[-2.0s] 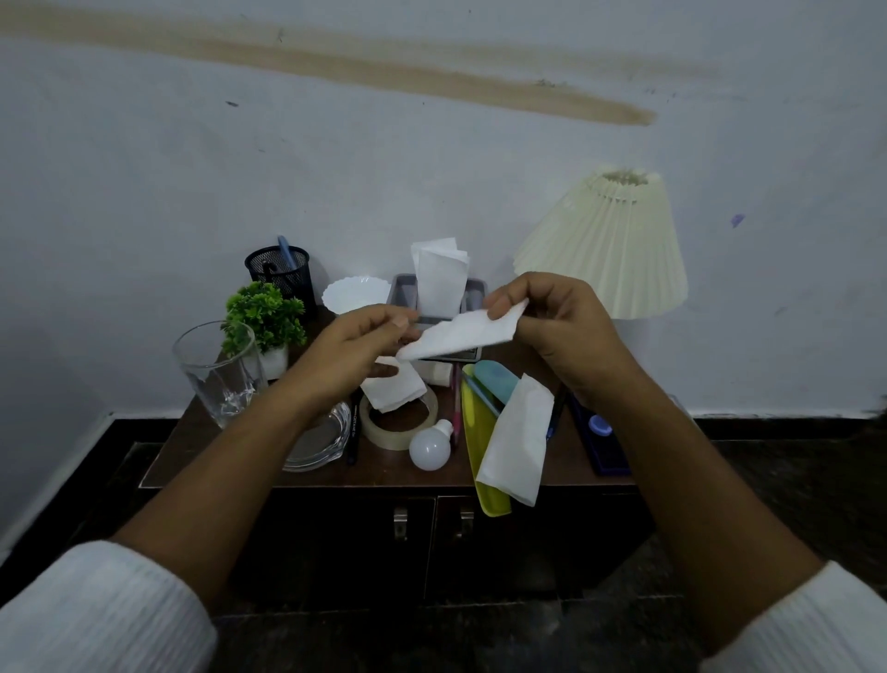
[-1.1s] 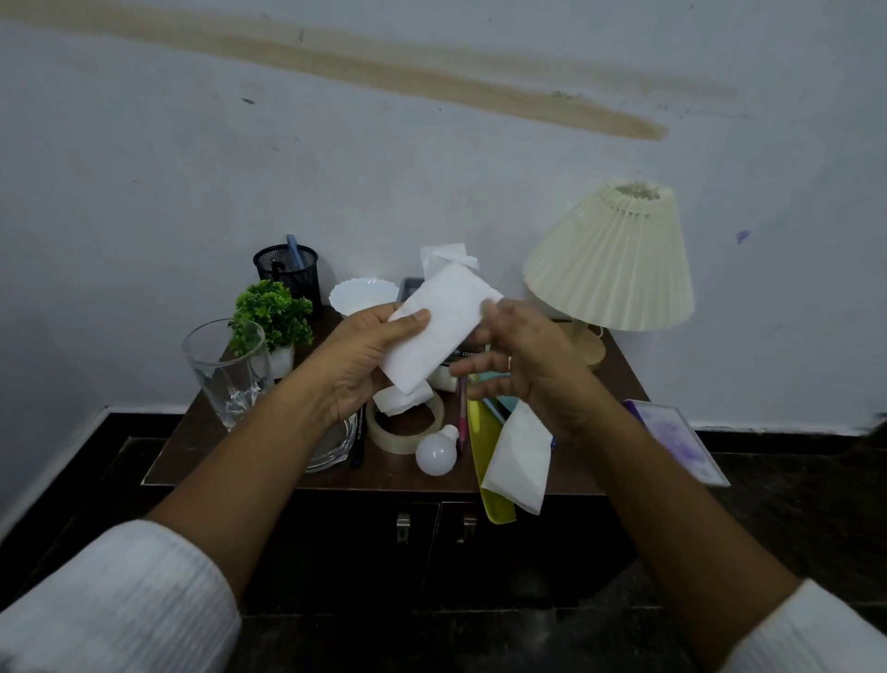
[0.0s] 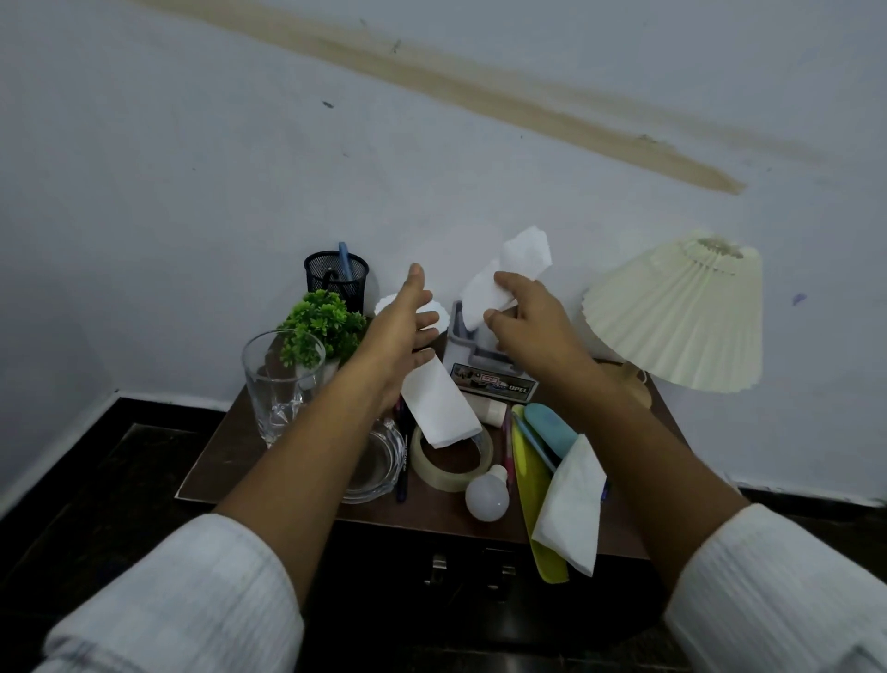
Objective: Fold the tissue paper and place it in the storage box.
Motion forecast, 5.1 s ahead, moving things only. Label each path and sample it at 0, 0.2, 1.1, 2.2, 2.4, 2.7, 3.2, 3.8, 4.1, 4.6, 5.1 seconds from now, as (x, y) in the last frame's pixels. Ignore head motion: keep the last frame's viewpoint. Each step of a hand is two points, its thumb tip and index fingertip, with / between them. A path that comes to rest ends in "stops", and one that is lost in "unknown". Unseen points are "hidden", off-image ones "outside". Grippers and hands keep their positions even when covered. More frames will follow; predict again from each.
white folded tissue: (504, 278) (495, 282) (470, 297) (464, 302) stops
white folded tissue: (571, 506) (571, 506) (571, 506) (571, 506) (571, 506) (577, 509) (581, 417) (565, 394) (567, 403) (559, 408) (580, 413)
left hand: (421, 269)/(435, 296) (431, 267)/(444, 298) (433, 263)/(449, 293) (533, 323)/(543, 363) (576, 388)/(572, 430) (603, 439)/(588, 479) (573, 379)/(583, 388) (556, 396)/(558, 364) (543, 378)/(551, 345) (549, 371)/(562, 369) (567, 388)/(550, 368)
right hand: (493, 312)/(498, 276) (482, 317)/(486, 295) (474, 325)/(470, 298) (584, 407)/(569, 390) (589, 448)/(569, 427) (615, 446)/(598, 433) (621, 395)/(630, 383) (594, 388)/(607, 380) (589, 398)/(585, 368) (584, 377)/(564, 383) (588, 389)/(567, 395)

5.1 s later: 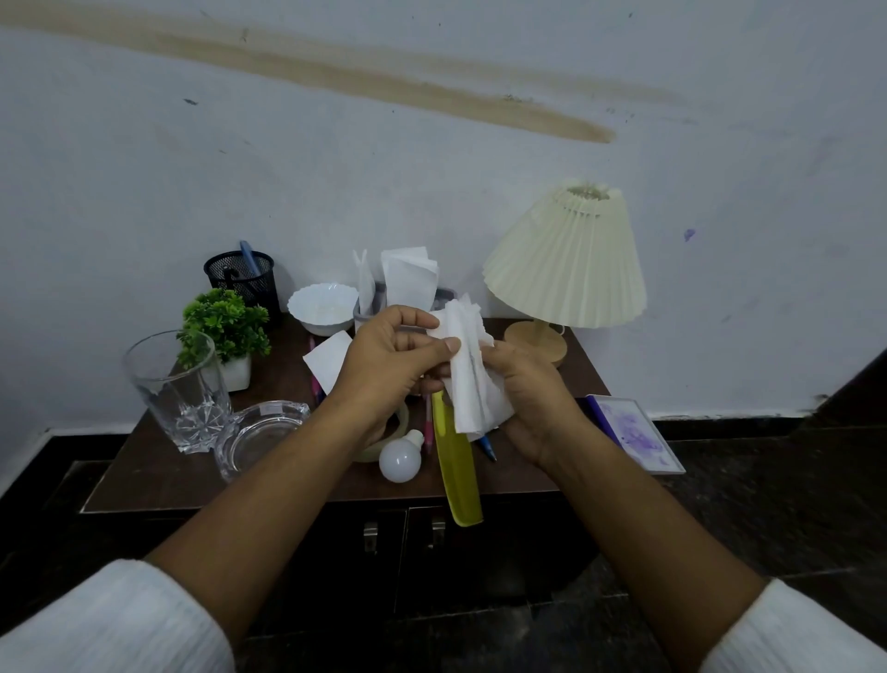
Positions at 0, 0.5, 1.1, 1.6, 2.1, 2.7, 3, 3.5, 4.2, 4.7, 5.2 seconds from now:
white folded tissue: (468, 365) (466, 351) (449, 349) (449, 361) (452, 358) (460, 347) (466, 350) (451, 340) (461, 341) (436, 349) (443, 389)
left hand: (453, 343)/(438, 327) (411, 323)/(414, 314) (421, 321)/(431, 315) (436, 334)/(442, 326) (443, 354)/(441, 331) (427, 338)/(433, 328) (435, 338)/(443, 326) (419, 329)/(423, 319) (397, 313)/(411, 310) (397, 313)/(400, 309) (431, 347)/(438, 314)
right hand: (475, 341)/(458, 350) (501, 338)/(493, 335) (470, 344)/(464, 336) (461, 348)/(460, 334) (464, 354)/(465, 337) (480, 340)/(475, 327) (466, 350)/(470, 326) (489, 338)/(482, 322) (517, 331)/(505, 319) (534, 312)/(517, 308) (450, 364)/(446, 364)

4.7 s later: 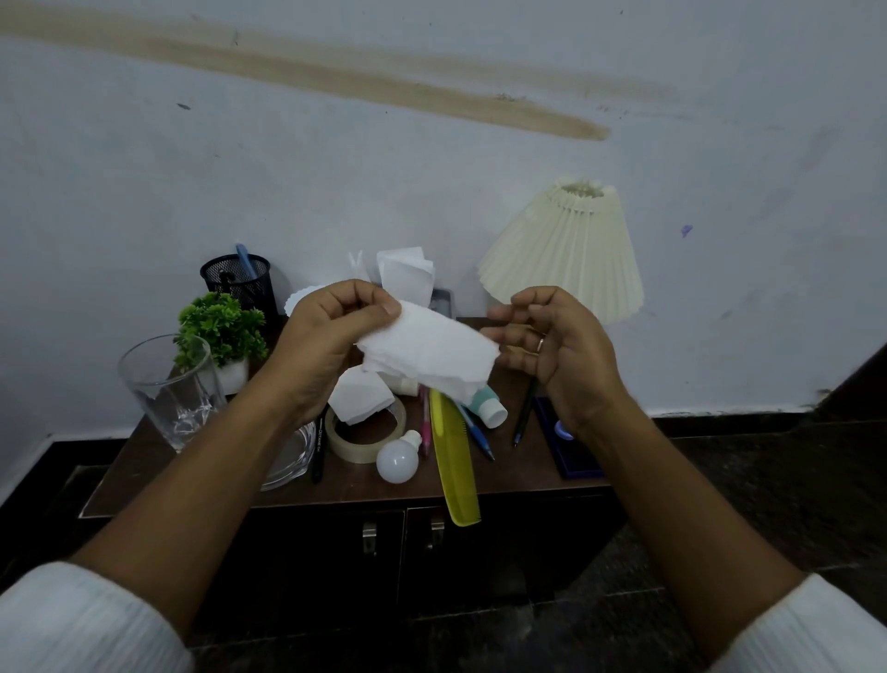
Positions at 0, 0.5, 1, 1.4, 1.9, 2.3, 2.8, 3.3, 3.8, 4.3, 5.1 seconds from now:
white folded tissue: (430, 350) (438, 390) (429, 382) (412, 356) (416, 371) (427, 376) (442, 374) (450, 357) (449, 346) (452, 352) (461, 268)
left hand: (391, 315)/(394, 310) (425, 348)/(432, 314) (414, 319)/(423, 329) (401, 317)/(409, 325) (423, 324)/(429, 331) (401, 315)/(402, 289) (404, 321)/(406, 301) (427, 368)/(442, 321) (424, 346)/(434, 310) (418, 380)/(447, 334) (366, 274)/(379, 273)
right hand: (529, 311)/(512, 307) (445, 364)/(441, 364) (443, 372)/(441, 379) (457, 356)/(464, 333) (464, 332)/(468, 310) (445, 378)/(455, 342) (454, 377)/(439, 346) (461, 371)/(456, 307) (468, 359)/(461, 312) (472, 367)/(463, 322) (461, 312)/(472, 245)

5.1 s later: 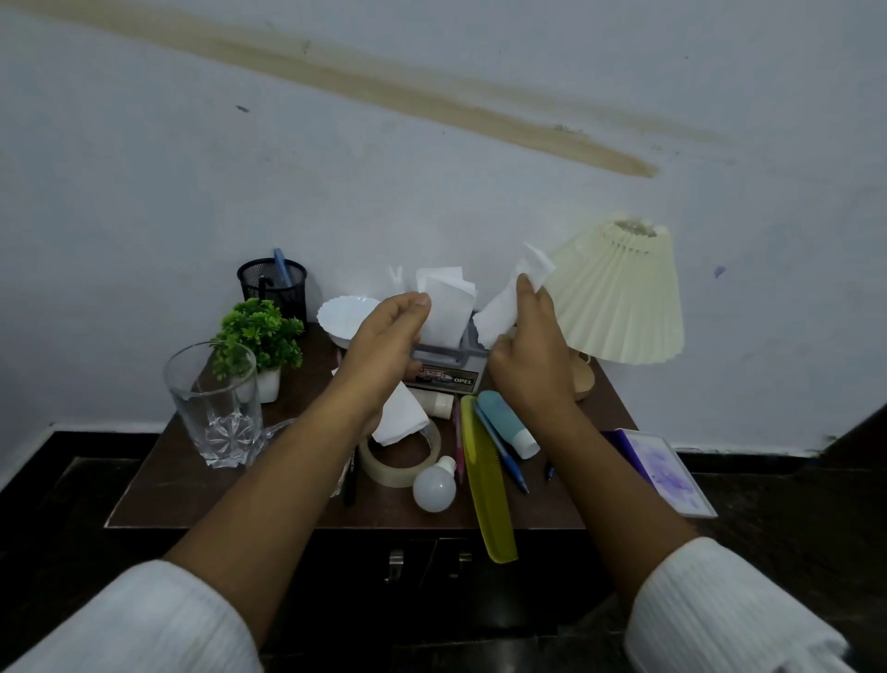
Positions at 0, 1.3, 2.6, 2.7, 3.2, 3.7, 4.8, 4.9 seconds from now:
white folded tissue: (510, 296) (486, 299) (488, 316) stops
white folded tissue: (394, 411) (394, 411) (394, 411) (394, 411) (390, 400) (390, 401) (451, 374) (447, 366)
left hand: (422, 295)/(431, 295) (410, 275)/(431, 294) (389, 289)/(401, 306) (380, 298)/(391, 316) (372, 359)/(358, 379) (373, 384)/(362, 405) (436, 361)/(444, 353) (431, 357)/(443, 350)
right hand: (506, 340)/(523, 273) (436, 349)/(471, 303) (473, 391)/(479, 357) (468, 397)/(470, 367) (420, 406)/(409, 394) (412, 420)/(404, 390) (488, 338)/(481, 332) (490, 338)/(477, 342)

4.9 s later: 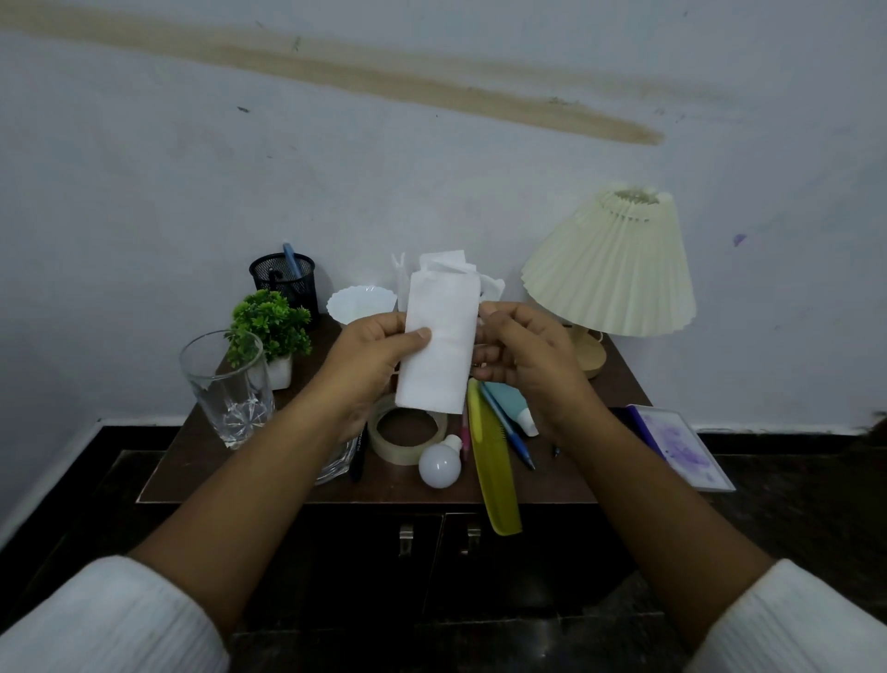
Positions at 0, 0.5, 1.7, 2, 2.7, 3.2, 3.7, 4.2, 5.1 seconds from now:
white folded tissue: (438, 341) (438, 357) (426, 354) (458, 333) (463, 278) (451, 266) (450, 276) (448, 282) (444, 287)
left hand: (429, 336)/(440, 329) (441, 326)/(442, 321) (410, 326)/(408, 326) (432, 324)/(425, 314) (437, 302)/(434, 292) (422, 302)/(439, 292) (421, 313)/(436, 309) (421, 313)/(436, 306) (428, 311)/(435, 301)
right hand: (484, 314)/(472, 319) (459, 340)/(460, 343) (420, 390)/(435, 336) (471, 347)/(460, 329) (474, 317)/(476, 315) (462, 299)/(467, 299) (457, 314)/(470, 321) (460, 316)/(466, 322) (456, 310)/(465, 309)

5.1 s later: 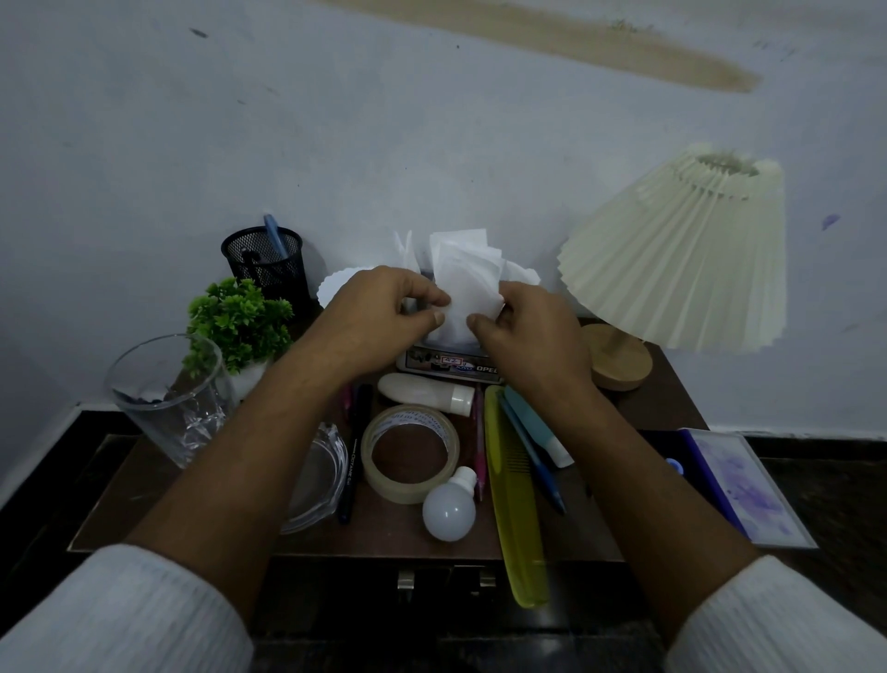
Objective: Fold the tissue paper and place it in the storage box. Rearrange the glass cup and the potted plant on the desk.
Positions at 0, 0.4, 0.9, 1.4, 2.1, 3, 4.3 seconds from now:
grey storage box: (453, 355) (453, 355) (453, 355) (453, 355) (462, 349) (472, 317) (467, 326)
left hand: (439, 310)/(449, 297) (439, 313)/(449, 301) (436, 307)/(441, 285) (438, 320)/(439, 286) (419, 321)/(412, 307) (431, 314)/(412, 274) (275, 425)/(267, 454)
right hand: (475, 310)/(485, 307) (485, 301)/(487, 290) (484, 306)/(486, 304) (475, 326)/(472, 312) (519, 357)/(517, 332) (494, 354)/(522, 297) (386, 429)/(373, 410)

